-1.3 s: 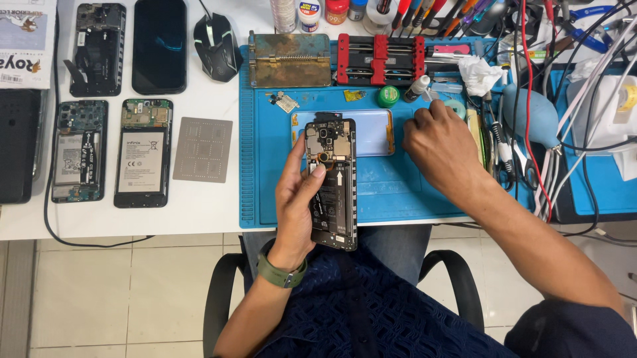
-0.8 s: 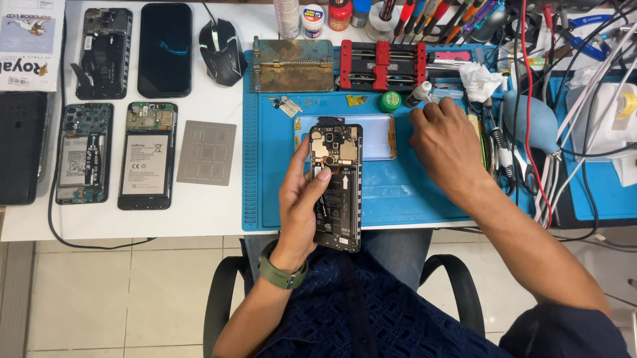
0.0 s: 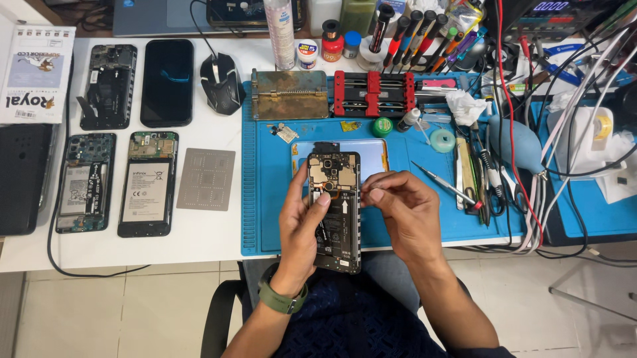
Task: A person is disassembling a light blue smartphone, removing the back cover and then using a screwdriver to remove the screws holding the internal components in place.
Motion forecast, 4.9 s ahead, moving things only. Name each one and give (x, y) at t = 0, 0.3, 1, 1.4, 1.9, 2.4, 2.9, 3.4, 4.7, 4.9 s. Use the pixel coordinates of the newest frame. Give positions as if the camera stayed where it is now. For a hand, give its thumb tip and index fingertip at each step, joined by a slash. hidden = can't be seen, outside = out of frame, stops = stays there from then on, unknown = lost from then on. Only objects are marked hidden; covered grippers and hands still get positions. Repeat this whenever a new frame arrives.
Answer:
opened smartphone with exposed internals: (334, 212) (333, 211) (335, 210) (335, 206) (337, 206) (341, 206) (332, 206) (322, 204) (291, 199) (290, 199)
small black SIM tray: hidden hidden hidden hidden hidden hidden (363, 180) (356, 177) (354, 161) (354, 162)
thin metal SIM ejector pin: (361, 193) (360, 192) (365, 195) (377, 186) hidden hidden hidden hidden hidden hidden
left hand: (329, 192)/(305, 151) (329, 194)/(304, 153) (328, 197)/(299, 156) (330, 197)/(298, 156) (332, 198)/(302, 155) (338, 206)/(315, 163) (330, 204)/(303, 163) (318, 198)/(291, 155) (283, 188)/(253, 155) (283, 187)/(252, 153)
right hand: (372, 190)/(376, 189) (370, 189)/(373, 189) (369, 193)/(373, 194) (386, 182)/(388, 184) (399, 178)/(394, 169) (371, 189)/(365, 185) (365, 184)/(363, 182) (364, 176)/(365, 176) (364, 165)/(361, 169) (362, 166)/(357, 168)

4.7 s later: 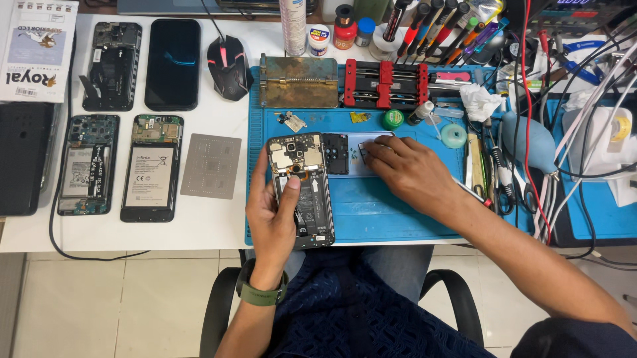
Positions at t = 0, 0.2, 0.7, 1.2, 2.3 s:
opened smartphone with exposed internals: (301, 190) (300, 190) (300, 188) (330, 223) (347, 214)
left hand: (293, 178)/(263, 143) (293, 177)/(263, 141) (293, 179)/(264, 142) (344, 216)/(354, 177) (360, 189)/(361, 181)
right hand: (375, 158)/(372, 162) (373, 159)/(368, 160) (365, 167)/(355, 171) (366, 164)/(355, 164) (373, 151)/(366, 149)

